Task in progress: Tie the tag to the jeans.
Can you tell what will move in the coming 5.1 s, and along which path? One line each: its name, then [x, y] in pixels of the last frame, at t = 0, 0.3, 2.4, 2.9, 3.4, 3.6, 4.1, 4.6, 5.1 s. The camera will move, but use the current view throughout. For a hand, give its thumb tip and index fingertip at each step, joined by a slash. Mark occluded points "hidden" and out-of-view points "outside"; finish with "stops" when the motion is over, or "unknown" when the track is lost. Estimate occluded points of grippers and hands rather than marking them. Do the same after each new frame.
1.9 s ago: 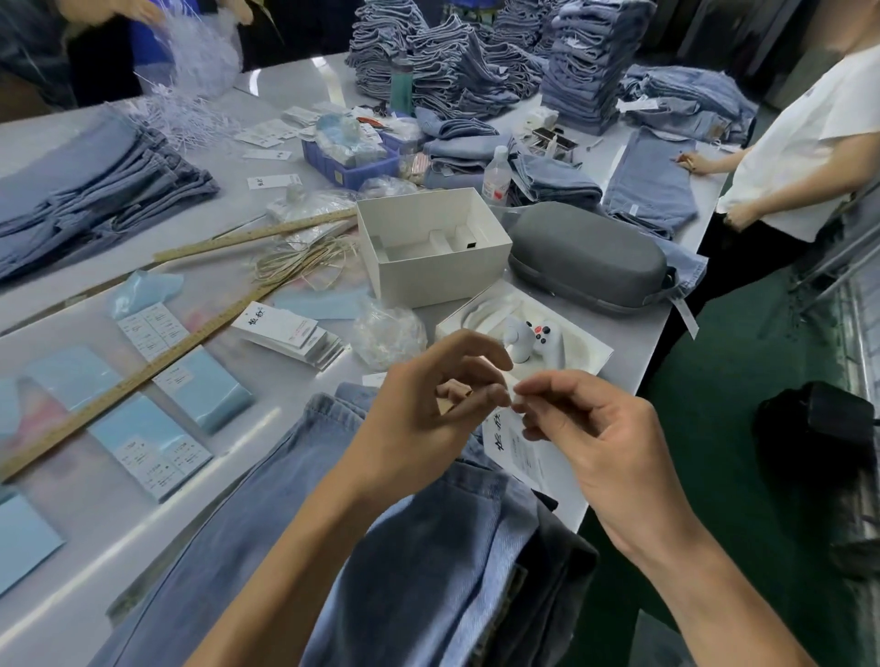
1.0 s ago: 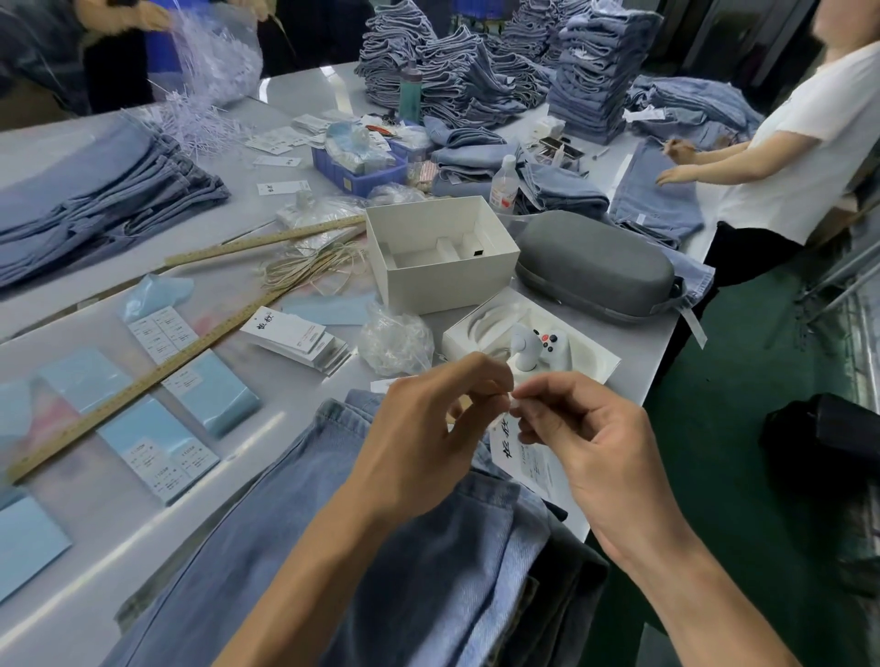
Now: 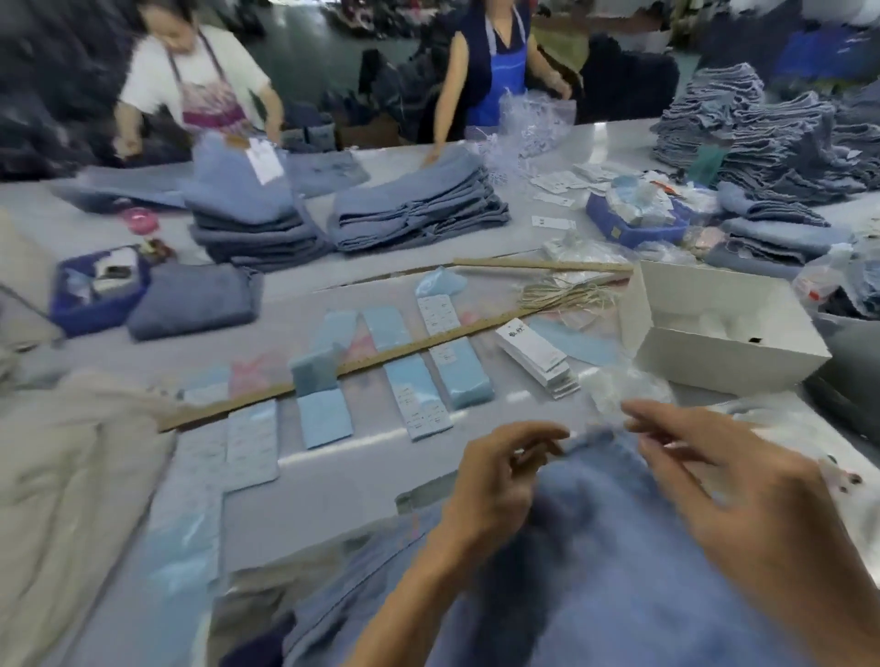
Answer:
cream jeans: [48, 502] [48, 502] [624, 644] outside outside outside outside outside outside
left hand: [534, 455]/[563, 435] [233, 617]/[238, 578] unknown
right hand: [641, 441]/[629, 407] [236, 469]/[217, 454] [747, 492]/[726, 436] [749, 622]/[765, 588] outside outside outside/[869, 649] outside/[808, 651] outside/[826, 584]

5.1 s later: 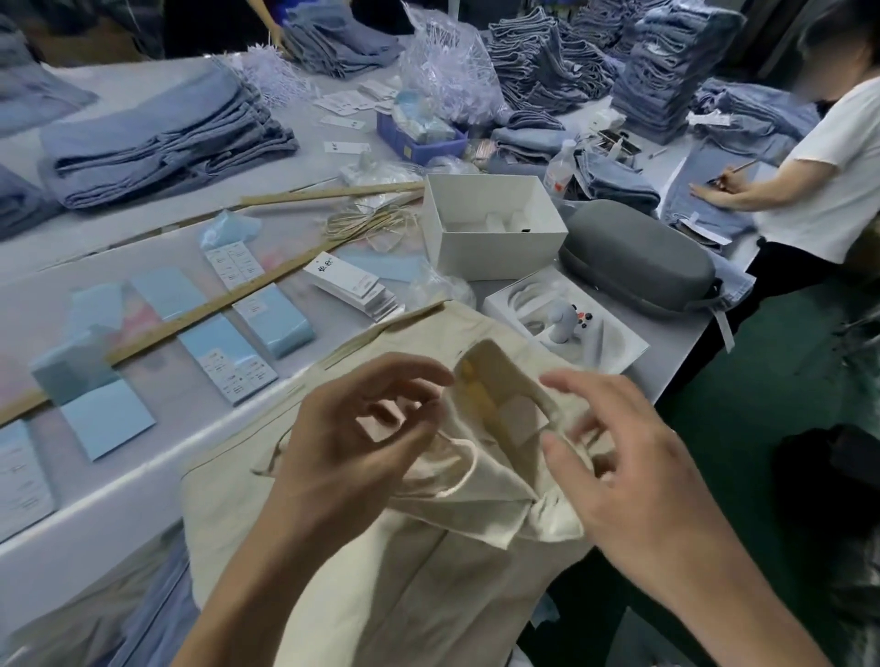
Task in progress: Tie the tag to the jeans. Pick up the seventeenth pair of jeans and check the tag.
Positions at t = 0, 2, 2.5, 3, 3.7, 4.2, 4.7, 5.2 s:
blue label backing strip: [99, 403] [99, 403] [99, 403] [99, 403] [93, 407] [131, 396] [137, 475] [138, 480]

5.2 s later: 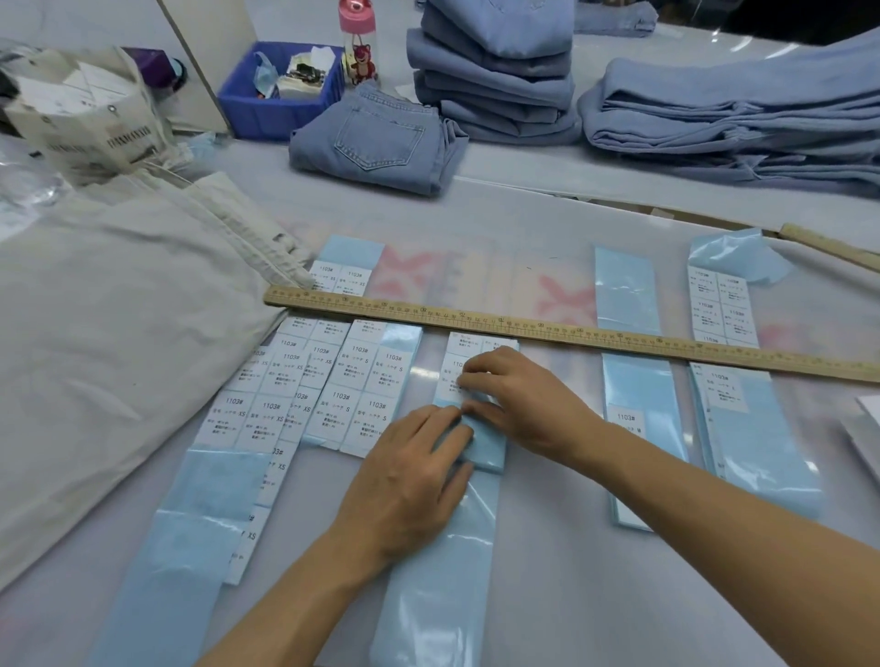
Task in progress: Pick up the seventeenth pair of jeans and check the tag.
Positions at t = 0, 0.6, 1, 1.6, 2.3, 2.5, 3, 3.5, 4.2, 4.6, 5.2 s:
blue label backing strip: [457, 502] [470, 502] [469, 507] [483, 516] [474, 507] [472, 501] [498, 438] stops
small white size sticker: [452, 384] [452, 384] [452, 403] [447, 409] [473, 355] [512, 308] hidden hidden hidden hidden hidden
left hand: [465, 458]/[462, 433] [464, 455]/[451, 462] [463, 454]/[449, 464] [465, 451]/[446, 464] [463, 455]/[451, 466] [458, 465]/[457, 467] outside unknown
right hand: [466, 403]/[465, 386] [468, 423]/[473, 416] [478, 426]/[471, 414] [466, 422]/[471, 423] [505, 333]/[497, 342] [545, 310]/[534, 314] unknown

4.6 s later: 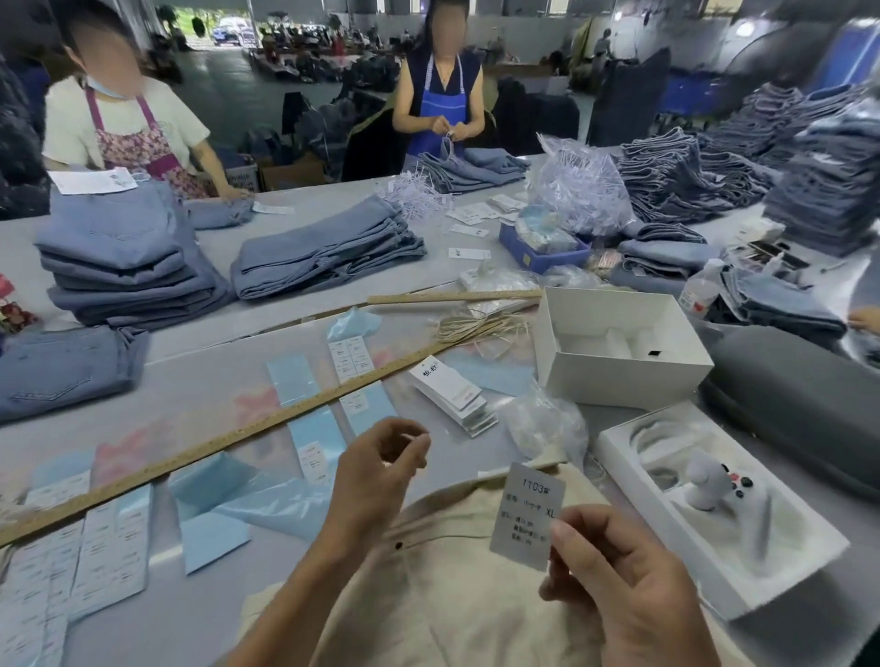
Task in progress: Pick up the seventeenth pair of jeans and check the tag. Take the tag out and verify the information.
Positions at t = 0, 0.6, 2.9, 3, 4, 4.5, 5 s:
small white size sticker: [528, 516] hidden outside outside hidden hidden hidden
white hang tag: [444, 384] hidden outside outside hidden hidden hidden

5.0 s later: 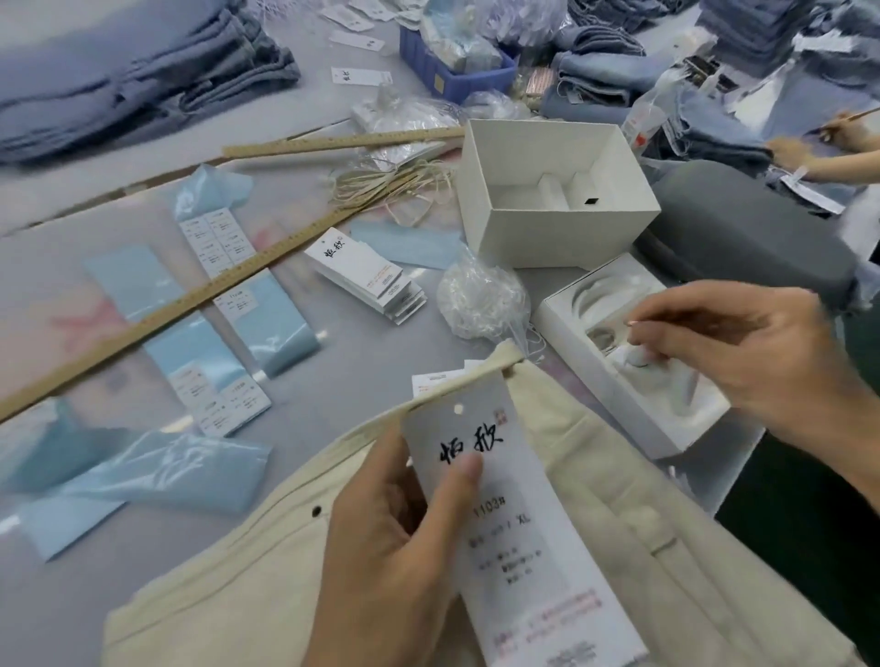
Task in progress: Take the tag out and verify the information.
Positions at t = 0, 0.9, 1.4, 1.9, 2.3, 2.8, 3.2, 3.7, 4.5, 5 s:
cream jeans: [461, 605] [461, 605] [461, 605] [461, 605] [461, 605] outside outside outside stops
white hang tag: hidden outside outside outside hidden hidden hidden hidden [729, 634] outside
thin white tag string: hidden [581, 491] [706, 552] hidden hidden outside outside outside outside outside

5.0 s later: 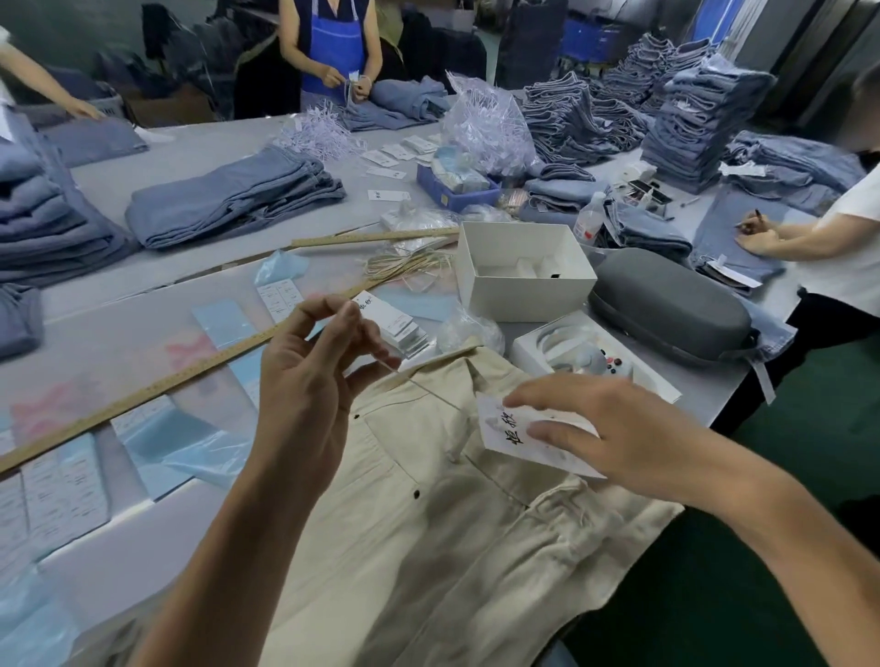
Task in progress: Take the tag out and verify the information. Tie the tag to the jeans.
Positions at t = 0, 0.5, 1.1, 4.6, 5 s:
white hang tag: [536, 435] [521, 439] [536, 455] hidden hidden
thin white tag string: [433, 389] [489, 404] [521, 425] hidden hidden
left hand: [350, 311]/[360, 312] [479, 384]/[474, 375] [526, 426]/[502, 394] unknown
right hand: [525, 426]/[501, 399] [515, 409]/[512, 412] [533, 424]/[521, 411] unknown

